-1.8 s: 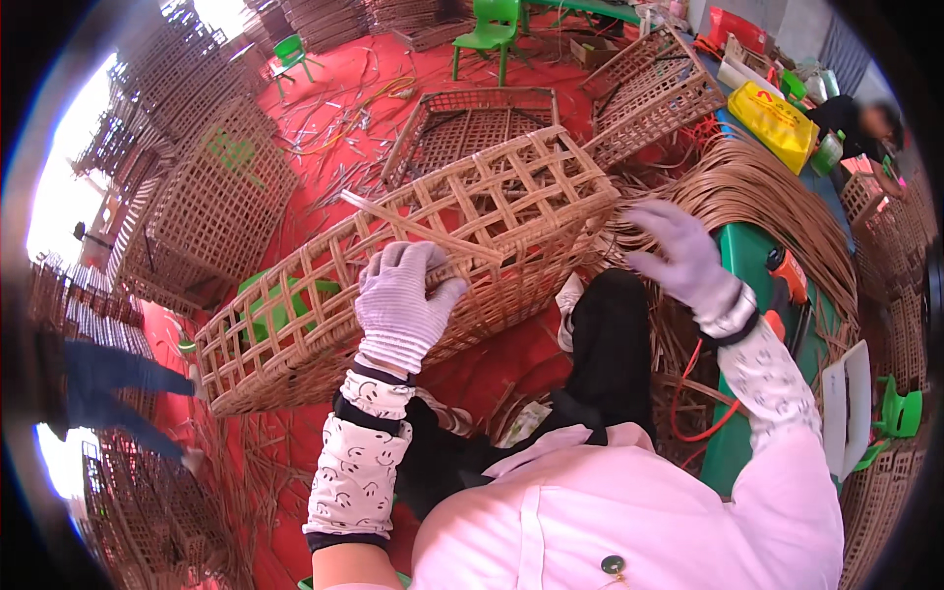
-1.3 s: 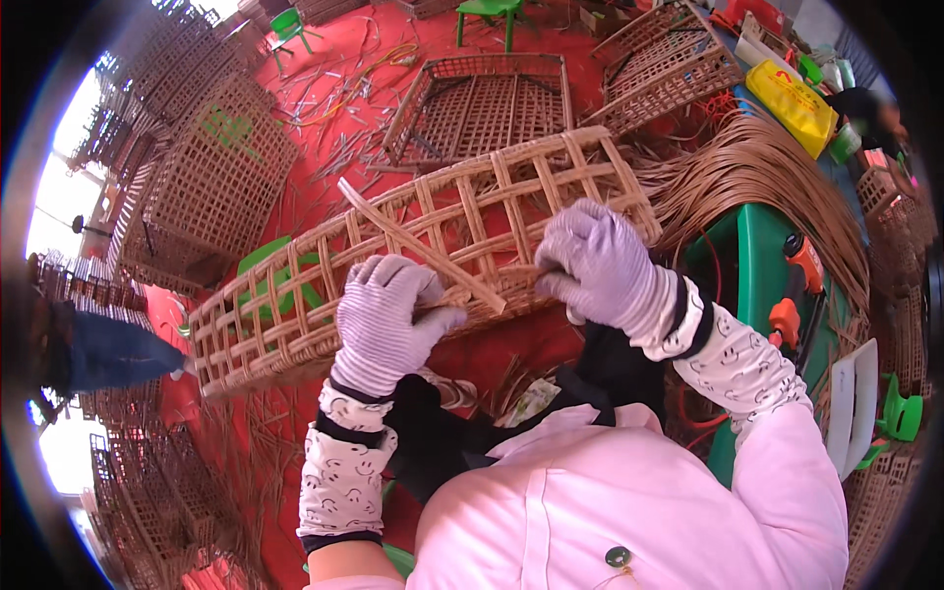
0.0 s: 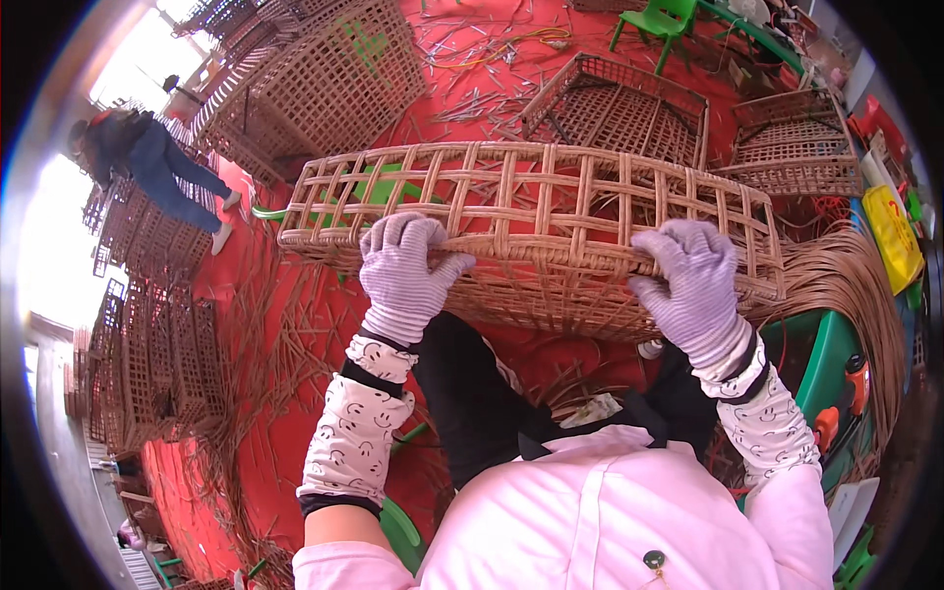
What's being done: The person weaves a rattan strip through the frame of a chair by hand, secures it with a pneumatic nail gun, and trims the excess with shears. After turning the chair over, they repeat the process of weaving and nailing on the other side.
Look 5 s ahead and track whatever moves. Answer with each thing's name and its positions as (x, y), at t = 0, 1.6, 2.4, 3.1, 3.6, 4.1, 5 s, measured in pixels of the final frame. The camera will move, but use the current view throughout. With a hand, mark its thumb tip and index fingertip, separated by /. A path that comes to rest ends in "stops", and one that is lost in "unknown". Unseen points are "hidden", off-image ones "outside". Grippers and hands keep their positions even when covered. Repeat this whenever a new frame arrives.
woven rattan chair frame: (531, 229) (570, 224) (614, 233) (610, 234) (597, 225) (586, 234) (501, 238)
orange pneumatic nail gun: (845, 398) (845, 398) (840, 407) (868, 394) (828, 330) (813, 293) (806, 293)
left hand: (465, 261)/(434, 234) (603, 283)/(612, 234) (605, 298)/(619, 254) (662, 301)/(668, 278) (664, 322)/(685, 306) (671, 326)/(689, 319) (402, 259)/(380, 222)
right hand: (640, 284)/(645, 246) (836, 347)/(854, 332) (827, 393)/(846, 407) (864, 421)/(866, 402) (839, 394)/(825, 388) (822, 369)/(813, 370) (805, 368)/(806, 358)

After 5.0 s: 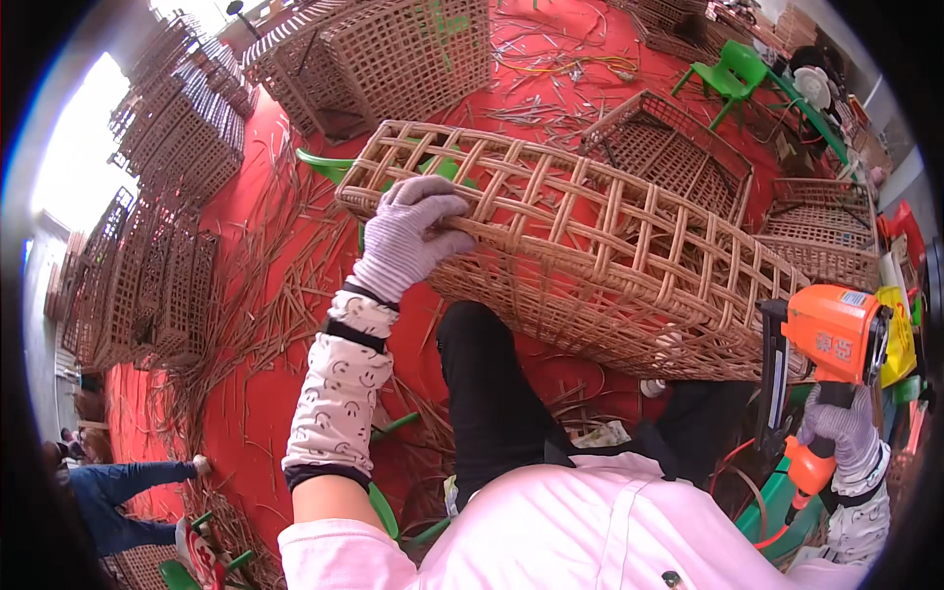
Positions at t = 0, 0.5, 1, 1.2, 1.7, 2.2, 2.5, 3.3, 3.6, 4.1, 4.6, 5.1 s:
woven rattan chair frame: (575, 251) (527, 248) (436, 231) (429, 230) (422, 232) (548, 249) (560, 227) (508, 249) (482, 206) (489, 210) (476, 261) (473, 261)
orange pneumatic nail gun: (823, 361) (702, 244) (470, 226) (448, 226) (350, 249) (858, 387) hidden hidden hidden (820, 470) stops
left hand: (468, 244)/(457, 201) (463, 278)/(439, 255) (472, 304)/(445, 280) (466, 309)/(450, 284) (463, 300)/(441, 276) (443, 196)/(424, 185) (402, 165)/(370, 159) (429, 235)/(411, 208) (386, 216)/(365, 191) (497, 246)/(490, 184) (501, 300)/(482, 262) (539, 295)/(536, 267)
right hand: (809, 423)/(811, 415) (739, 343)/(731, 308) (621, 367)/(593, 315) (611, 368)/(583, 312) (558, 351)/(479, 287) (845, 398)/(860, 369) (821, 467)/(835, 459) (483, 208)/(475, 141) (504, 136)/(487, 72) (650, 253)/(666, 224) (643, 290)/(659, 244) (750, 301)/(768, 279)

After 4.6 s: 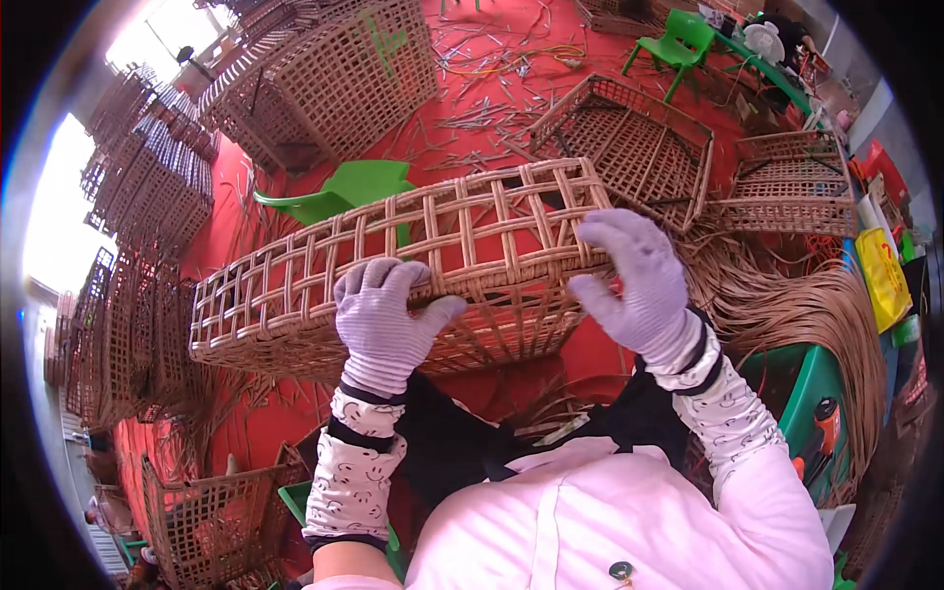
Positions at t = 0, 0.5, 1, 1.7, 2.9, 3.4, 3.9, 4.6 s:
woven rattan chair frame: (413, 273) (414, 272) (495, 277) (413, 290) (369, 302) (337, 285) (357, 300) (364, 301)
orange pneumatic nail gun: (820, 435) (820, 435) (810, 442) (828, 419) (496, 266) (792, 334) hidden hidden
left hand: (449, 306)/(422, 272) (485, 296)/(475, 268) (443, 278)/(432, 249) (478, 312)/(464, 286) (501, 352)/(482, 332) (515, 284)/(483, 276) (476, 259)/(460, 264) (306, 338)/(271, 307)
right hand: (589, 276)/(595, 226) (715, 269)/(732, 243) (815, 448)/(821, 453) (824, 428)/(828, 416) (611, 382)/(511, 316) (790, 360)/(782, 313) (818, 429)/(831, 415) (530, 300)/(493, 247)

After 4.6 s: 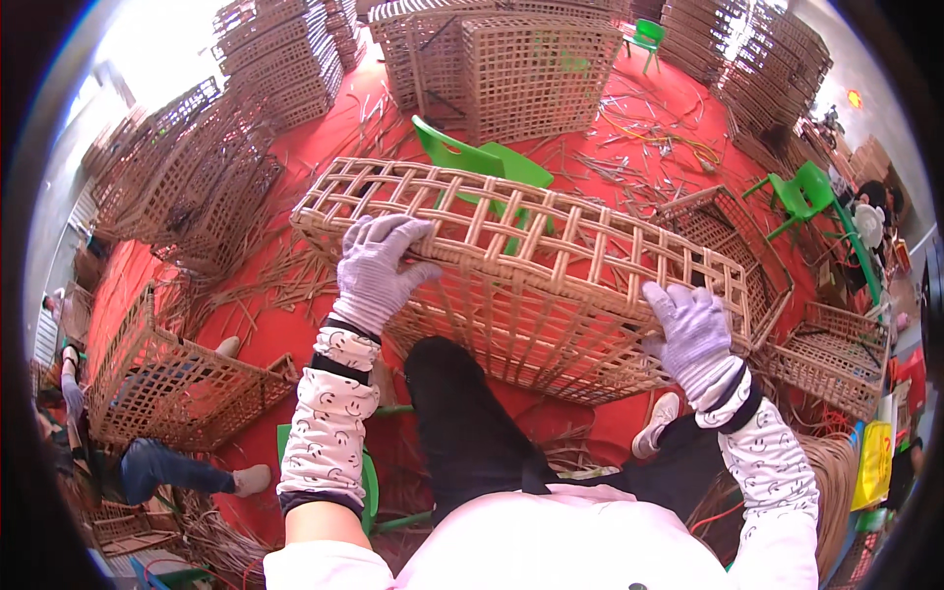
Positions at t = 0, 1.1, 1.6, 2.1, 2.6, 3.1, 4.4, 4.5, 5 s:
woven rattan chair frame: (524, 273) (530, 278) (530, 279) (542, 277) (504, 282) (524, 285) (695, 343) (687, 329) (661, 304)
left hand: (437, 274)/(422, 225) (395, 266)/(351, 220) (397, 263)/(349, 220) (392, 264)/(351, 221) (400, 259)/(353, 214) (384, 252)/(359, 210) (570, 305)/(577, 276) (570, 314)/(576, 282) (625, 352)/(628, 332)
right hand: (648, 344)/(649, 289) (623, 332)/(650, 285) (624, 327)/(648, 283) (625, 329)/(652, 287) (628, 318)/(653, 272) (648, 326)/(651, 279) (777, 558)/(784, 572) (773, 558)/(792, 557) (764, 580)/(766, 586)

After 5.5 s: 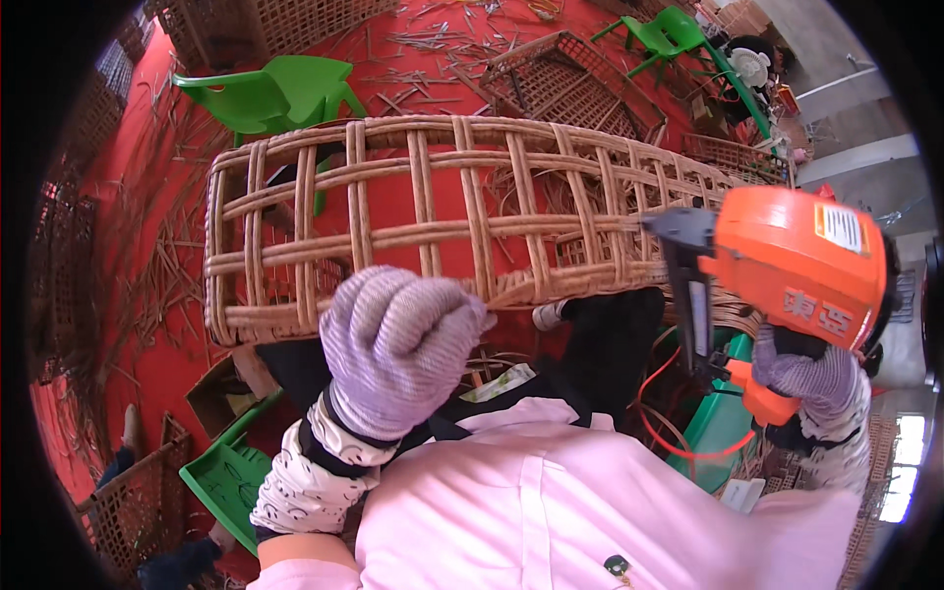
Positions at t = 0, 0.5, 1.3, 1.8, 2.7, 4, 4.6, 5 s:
woven rattan chair frame: (465, 221) (425, 241) (435, 236) (527, 194) (474, 147) (273, 203) (239, 228) (252, 220)
orange pneumatic nail gun: (782, 288) (760, 283) (709, 275) (735, 419) hidden hidden hidden hidden
left hand: (479, 326)/(480, 313) (472, 344)/(488, 341) (482, 303)/(462, 294) (450, 164)/(439, 143) (341, 251)/(298, 219) (436, 215)/(426, 175) (444, 199)/(427, 158) (441, 188)/(424, 144)

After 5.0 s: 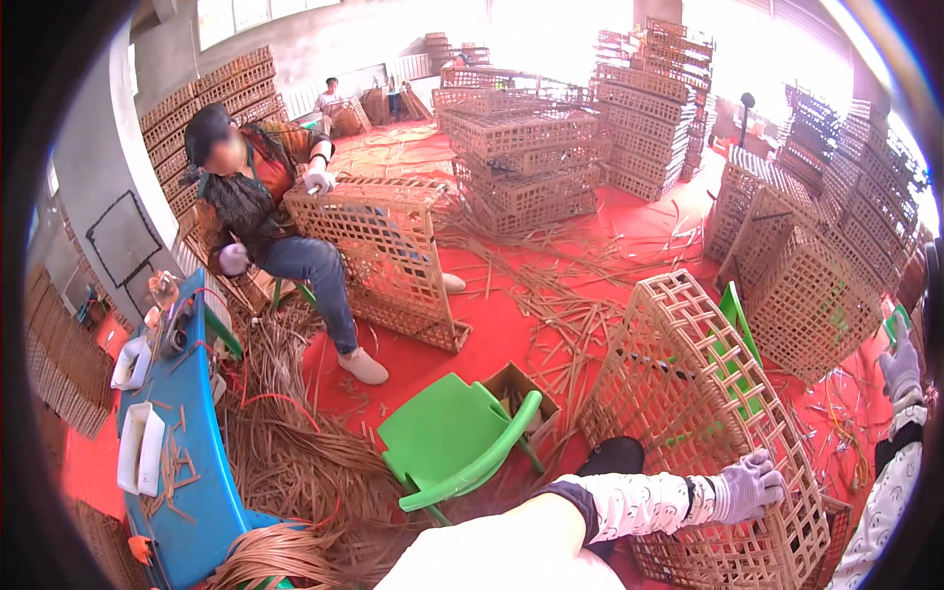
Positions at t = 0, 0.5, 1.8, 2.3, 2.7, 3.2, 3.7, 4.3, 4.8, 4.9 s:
woven rattan chair frame: (708, 428) (730, 440) (741, 532) (760, 506) (757, 501) (749, 473) (737, 466) (733, 461) (701, 444) (693, 445)
orange pneumatic nail gun: hidden hidden hidden hidden hidden outside (807, 570) outside outside (806, 582)
left hand: (754, 519)/(775, 496) (756, 520)/(773, 505) (760, 498)/(773, 478) (745, 533)/(769, 512) (740, 547)/(759, 533) (737, 551)/(750, 547) (727, 557)/(744, 549) (715, 488)/(738, 450) (710, 505)/(731, 472) (702, 493)/(723, 457)
right hand: (891, 357)/(898, 312) (890, 411)/(909, 367) unknown

